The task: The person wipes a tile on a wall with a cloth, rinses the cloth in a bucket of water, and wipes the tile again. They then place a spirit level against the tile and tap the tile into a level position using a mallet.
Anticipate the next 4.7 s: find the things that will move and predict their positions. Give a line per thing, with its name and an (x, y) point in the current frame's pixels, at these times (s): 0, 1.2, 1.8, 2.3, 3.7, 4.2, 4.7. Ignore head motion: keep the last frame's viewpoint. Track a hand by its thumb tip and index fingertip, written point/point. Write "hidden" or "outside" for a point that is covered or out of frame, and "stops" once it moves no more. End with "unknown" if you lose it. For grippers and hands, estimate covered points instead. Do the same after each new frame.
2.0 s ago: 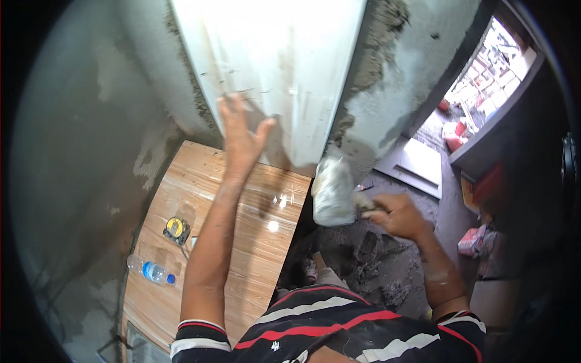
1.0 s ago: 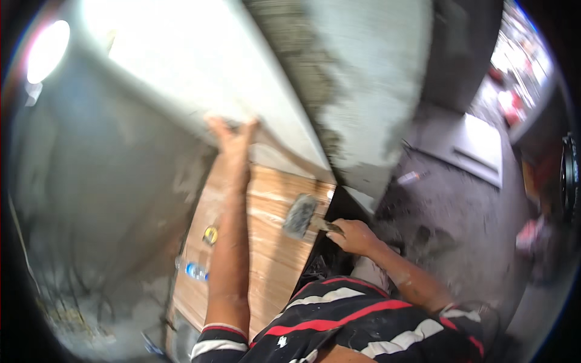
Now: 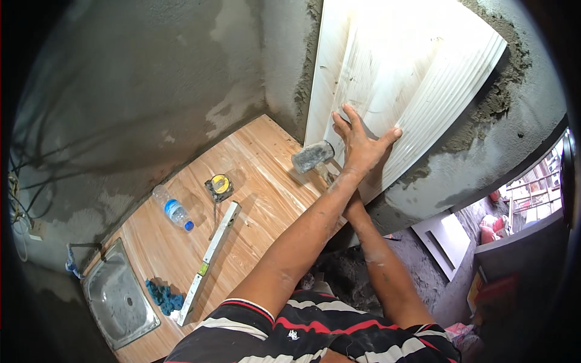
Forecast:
rubber mallet with wooden handle: (319, 160) (325, 19) (381, 23) (386, 27) (406, 86) (418, 95) (418, 103)
left hand: (400, 134)/(342, 108) (403, 106)/(366, 61) (400, 104)/(372, 55) (403, 99)/(366, 58) (404, 112)/(368, 62) (416, 112)/(361, 59) (412, 112)/(360, 58)
right hand: (330, 194)/(333, 183) (353, 63)/(351, 54) (401, 77)/(396, 61) (406, 78)/(405, 65) (420, 140)/(428, 119) (431, 149)/(436, 129) (431, 153)/(436, 134)

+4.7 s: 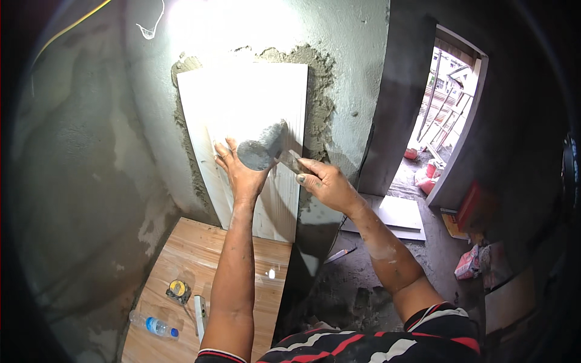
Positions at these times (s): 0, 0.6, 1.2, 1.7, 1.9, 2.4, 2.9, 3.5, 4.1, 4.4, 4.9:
rubber mallet with wooden handle: (272, 150) (226, 128) (213, 116) (241, 132) (255, 141) (266, 182) (259, 179) (234, 147) (219, 133) (242, 135) (285, 183)
left hand: (276, 157)/(224, 140) (264, 154)/(230, 133) (269, 154)/(227, 134) (267, 156)/(234, 138) (274, 159)/(251, 137) (255, 171)/(226, 139) (257, 173)/(230, 140) (267, 179)/(239, 152) (267, 178)/(233, 148) (262, 179)/(236, 149) (243, 188)/(224, 159)
right hand: (299, 176)/(298, 160) (254, 152)/(249, 137) (243, 144)/(242, 141) (264, 159)/(262, 146) (281, 167)/(279, 153) (297, 207)/(296, 190) (291, 201)/(290, 185) (262, 170)/(260, 158) (249, 157)/(249, 153) (266, 161)/(265, 153) (298, 210)/(293, 206)

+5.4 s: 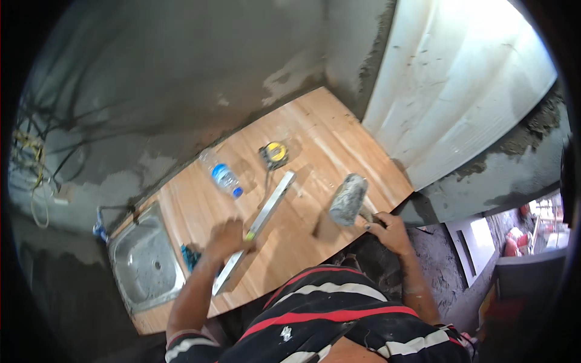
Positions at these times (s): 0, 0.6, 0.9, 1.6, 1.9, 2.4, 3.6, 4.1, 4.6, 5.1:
rubber mallet with wooden handle: (354, 203) (389, 211) (400, 234) (399, 246) (393, 241) (378, 243) (360, 264) (362, 260) (363, 263) (356, 260)
silver spirit level: (251, 233) (295, 119) (371, 79) (410, 99) (402, 100) (392, 104) (392, 104) (394, 103) (392, 101) (388, 105)
left hand: (252, 241)/(240, 225) (302, 162)/(295, 149) (386, 114)/(380, 105) (415, 128)/(407, 122) (410, 130)/(404, 123) (406, 134)/(401, 124) (406, 134)/(398, 119) (407, 134)/(397, 119) (405, 133)/(396, 119) (399, 132)/(391, 119)
right hand: (368, 226)/(373, 221) (392, 236)/(397, 228) (402, 256)/(407, 250) (400, 267)/(403, 264) (396, 262)/(398, 258) (383, 262)/(384, 259) (360, 275)/(363, 274) (361, 270)/(364, 273) (363, 274)/(365, 277) (354, 271)/(355, 273)

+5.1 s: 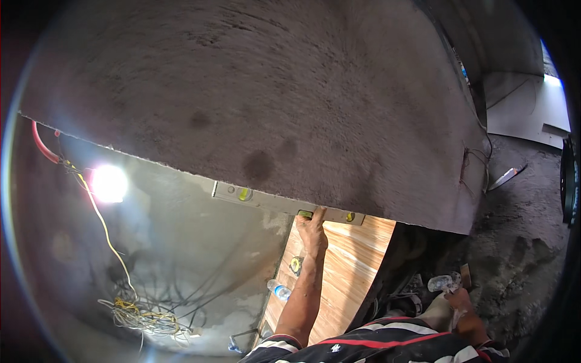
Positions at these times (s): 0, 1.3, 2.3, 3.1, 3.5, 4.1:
rubber mallet with wooden handle: (445, 285) (445, 285) (462, 287) (435, 295) (433, 290) (331, 259)
silver spirit level: (292, 206) (291, 204) (309, 301) (306, 316) (305, 306) (291, 306)
left hand: (322, 208)/(314, 202) (323, 206)/(316, 201) (322, 306)/(323, 294) (314, 321)/(313, 310) (313, 307)/(315, 294) (301, 283)/(293, 271)
right hand: (446, 297)/(452, 297) (447, 296)/(455, 295) (471, 297)/(475, 296) (445, 312)/(456, 307) (440, 311)/(452, 312) (345, 291)/(362, 287)

